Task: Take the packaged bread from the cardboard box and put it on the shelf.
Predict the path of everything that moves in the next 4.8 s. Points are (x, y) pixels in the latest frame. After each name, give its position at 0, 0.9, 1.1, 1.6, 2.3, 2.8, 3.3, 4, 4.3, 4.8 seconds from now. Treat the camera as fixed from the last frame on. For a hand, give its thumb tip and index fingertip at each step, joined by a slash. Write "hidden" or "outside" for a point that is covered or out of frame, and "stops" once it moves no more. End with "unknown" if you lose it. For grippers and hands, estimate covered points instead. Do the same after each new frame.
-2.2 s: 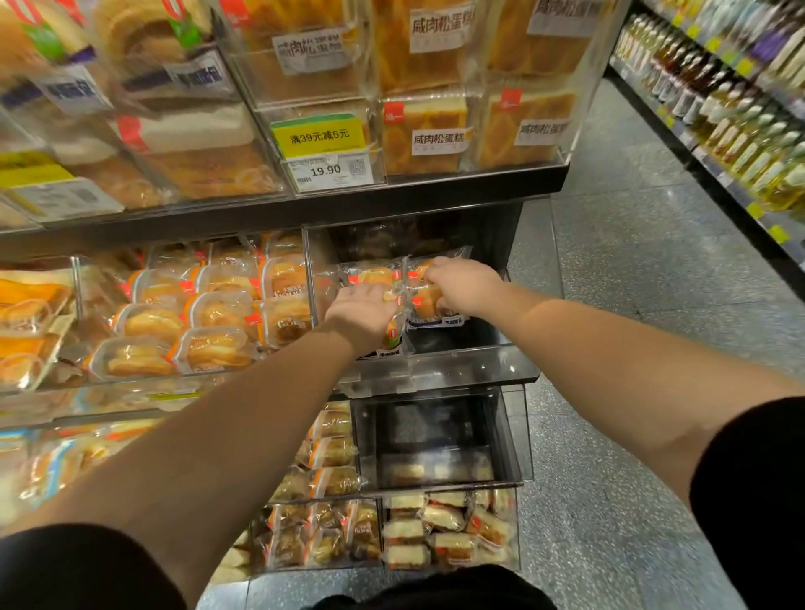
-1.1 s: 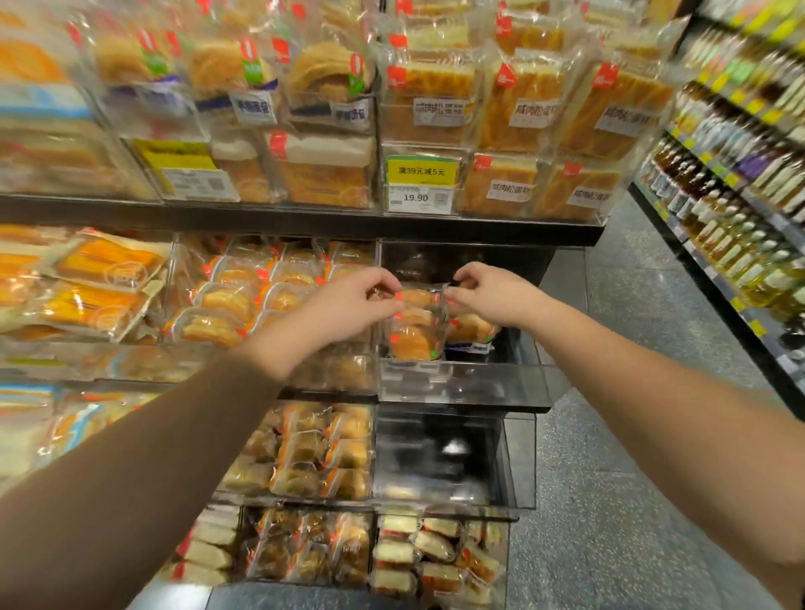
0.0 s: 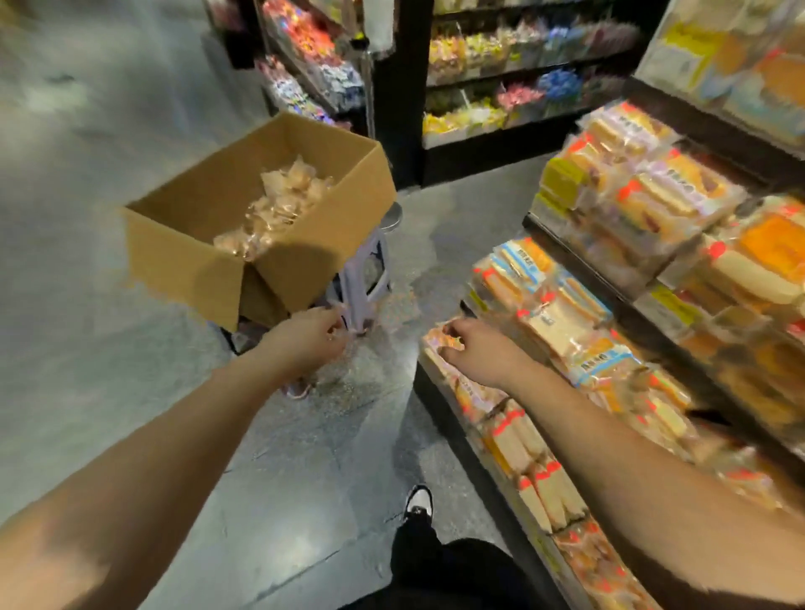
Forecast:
blue-striped bread pack: hidden hidden hidden (276, 193) (276, 193) (273, 192) (226, 161) (275, 149) (366, 206) (593, 472)
blue-striped bread pack: hidden (304, 187) (304, 187) (304, 187) (304, 187) (299, 183) (276, 160) (325, 164) (399, 250) (596, 580)
left hand: (347, 335)/(338, 336) (230, 202)/(230, 203) (235, 192)/(235, 195) (255, 192)/(260, 191) (280, 213)/(291, 199) (271, 195)/(269, 186) (219, 146)/(227, 156) (265, 130)/(280, 145) (361, 190)/(372, 200) (579, 443)/(597, 459)
right hand: (445, 348)/(452, 345) (314, 184)/(315, 184) (308, 176)/(309, 175) (305, 178)/(307, 174) (308, 188)/(289, 173) (304, 186)/(297, 173) (276, 152)/(278, 153) (301, 153)/(322, 161) (383, 256)/(395, 242) outside/(603, 572)

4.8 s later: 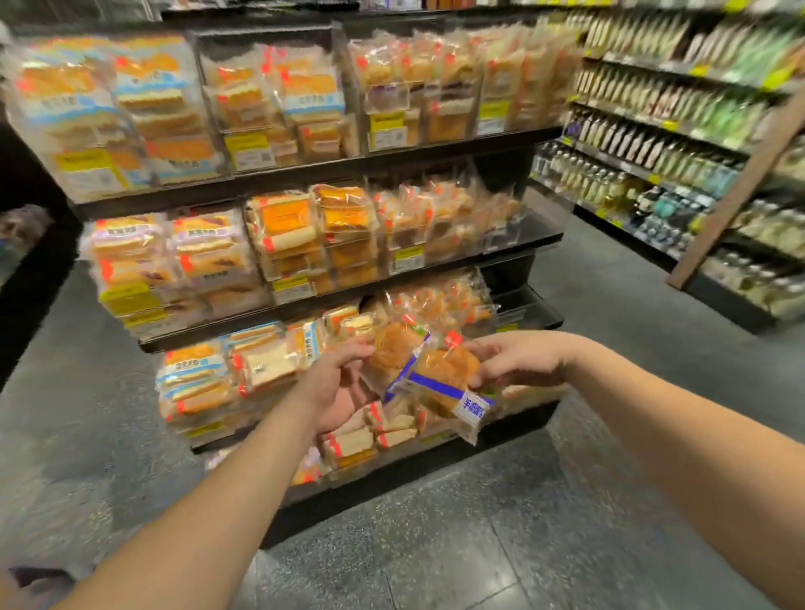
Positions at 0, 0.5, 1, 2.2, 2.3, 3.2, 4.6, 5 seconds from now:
blue-striped bread pack: (394, 356) (525, 286) (523, 199) (514, 199) (512, 204) (507, 214) stops
blue-striped bread pack: (447, 381) (558, 325) (580, 218) (542, 181) (538, 189) (519, 205) (537, 194) hidden
left hand: (376, 358)/(387, 350) (533, 270)/(532, 271) (532, 185)/(525, 188) (522, 201)/(507, 196) (514, 208)/(506, 205) (495, 211)/(495, 219) (450, 197)/(440, 199) (339, 351)/(329, 355)
right hand: (467, 387)/(443, 374) (586, 334)/(562, 317) (595, 219)/(583, 215) (550, 186)/(539, 176) (546, 193)/(534, 184) (523, 208)/(517, 201) (491, 179)/(483, 173) (393, 295)/(381, 288)

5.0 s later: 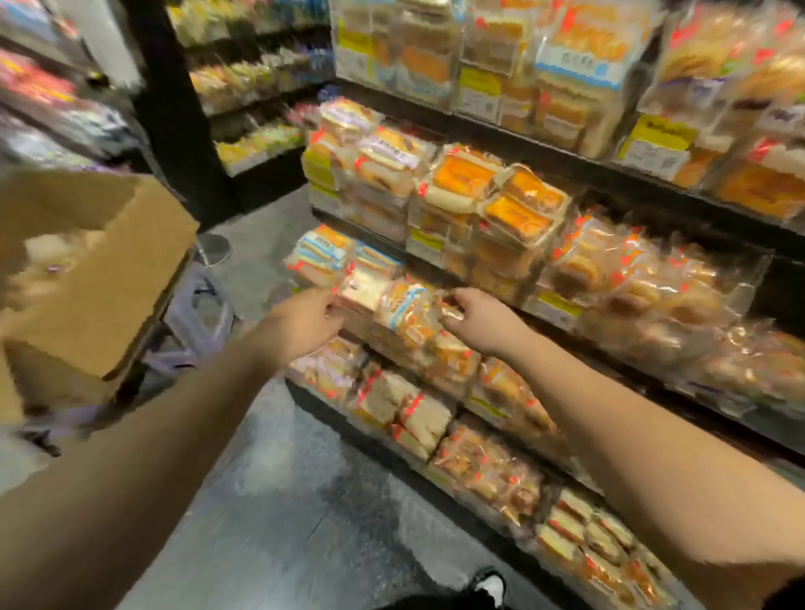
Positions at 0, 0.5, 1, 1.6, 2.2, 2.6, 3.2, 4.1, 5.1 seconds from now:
orange-striped bread pack: hidden (45, 252) (45, 252) (45, 252) (45, 252) (41, 253) (42, 243) outside (153, 240)
blue-striped bread pack: hidden hidden hidden (117, 248) (117, 248) (112, 246) (106, 249) (19, 218) (158, 259)
left hand: (336, 316)/(335, 314) (87, 350)/(92, 354) outside outside (22, 256)/(21, 245) (37, 267)/(42, 242) (33, 252)/(26, 244) outside (118, 225)/(170, 252)
right hand: (442, 317)/(447, 302) (189, 332)/(196, 328) (67, 253)/(77, 248) (39, 234)/(53, 230) (85, 240)/(83, 233) (101, 251)/(91, 245) (105, 244)/(100, 242) (17, 228)/(11, 202) (159, 260)/(174, 237)

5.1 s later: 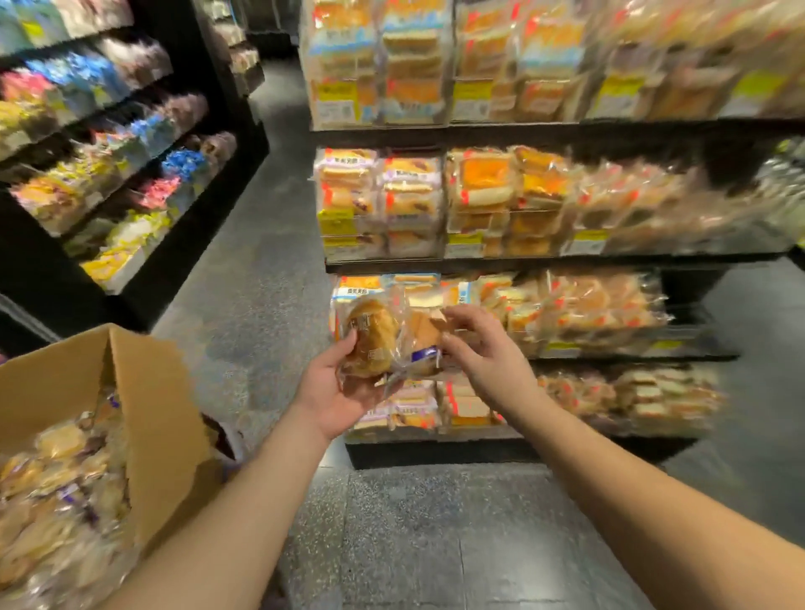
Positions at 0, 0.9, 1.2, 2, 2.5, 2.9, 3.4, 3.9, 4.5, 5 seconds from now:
orange-striped bread pack: (371, 336) (748, 244) (751, 206) (756, 170) (739, 175) (738, 178) (749, 164) (742, 157) (689, 187) (684, 190)
blue-striped bread pack: (424, 342) (746, 290) (771, 250) outside (761, 224) stops
left hand: (371, 332)/(386, 340) (751, 240)/(736, 245) (751, 201)/(750, 205) (752, 170)/(747, 172) (738, 173)/(729, 178) (745, 173)/(721, 184) (746, 163)/(738, 162) (697, 176)/(687, 164) (679, 186)/(661, 162) (677, 188)/(676, 188)
right hand: (437, 339)/(437, 312) (771, 287)/(744, 272) (784, 239)/(764, 237) outside/(804, 170) (764, 214)/(755, 215) (759, 216)/(745, 217) (774, 135)/(763, 138) (745, 160)/(741, 154) (691, 188)/(678, 178) (699, 193)/(684, 185)

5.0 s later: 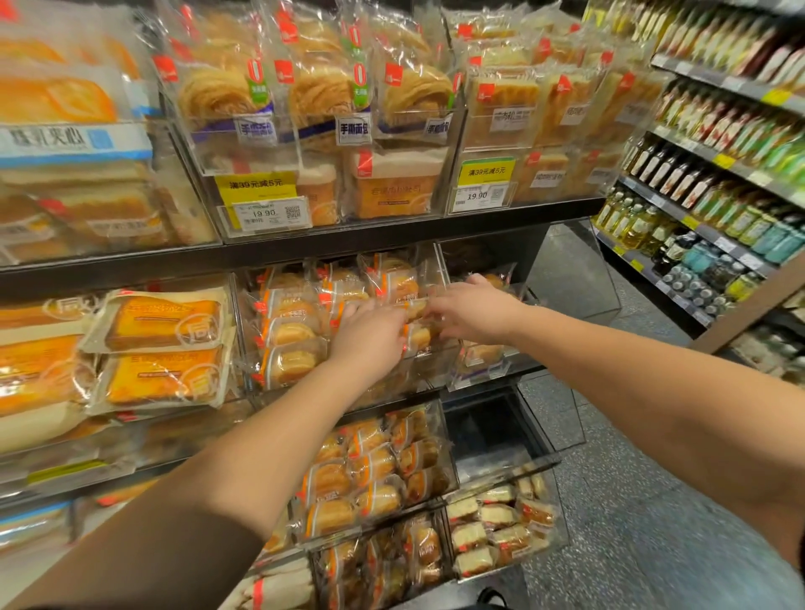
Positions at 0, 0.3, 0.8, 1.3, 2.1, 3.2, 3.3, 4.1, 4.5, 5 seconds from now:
left hand: (401, 331)/(404, 325) (392, 333)/(399, 319) (386, 320)/(383, 297) outside unknown
right hand: (436, 332)/(421, 313) (439, 327)/(434, 325) (452, 322)/(448, 293) (372, 609)/(373, 555) unknown

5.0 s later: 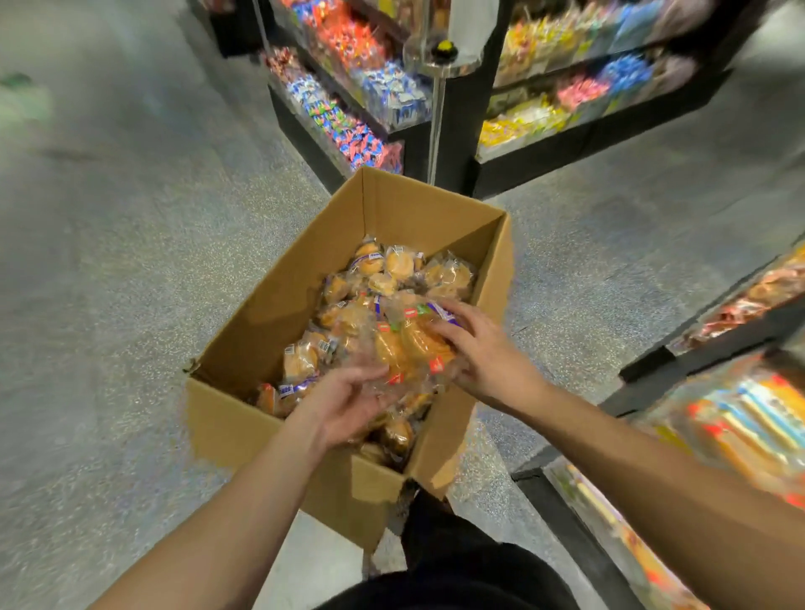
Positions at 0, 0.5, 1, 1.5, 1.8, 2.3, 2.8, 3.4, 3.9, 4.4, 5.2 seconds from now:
blue-striped bread pack: (389, 352) (513, 448) outside hidden hidden hidden hidden hidden hidden hidden hidden
blue-striped bread pack: (428, 336) (563, 460) outside hidden hidden hidden hidden hidden hidden hidden outside
left hand: (391, 373)/(398, 344) (574, 433)/(574, 437) outside unknown
right hand: (448, 375)/(426, 322) (585, 499)/(571, 421) outside unknown

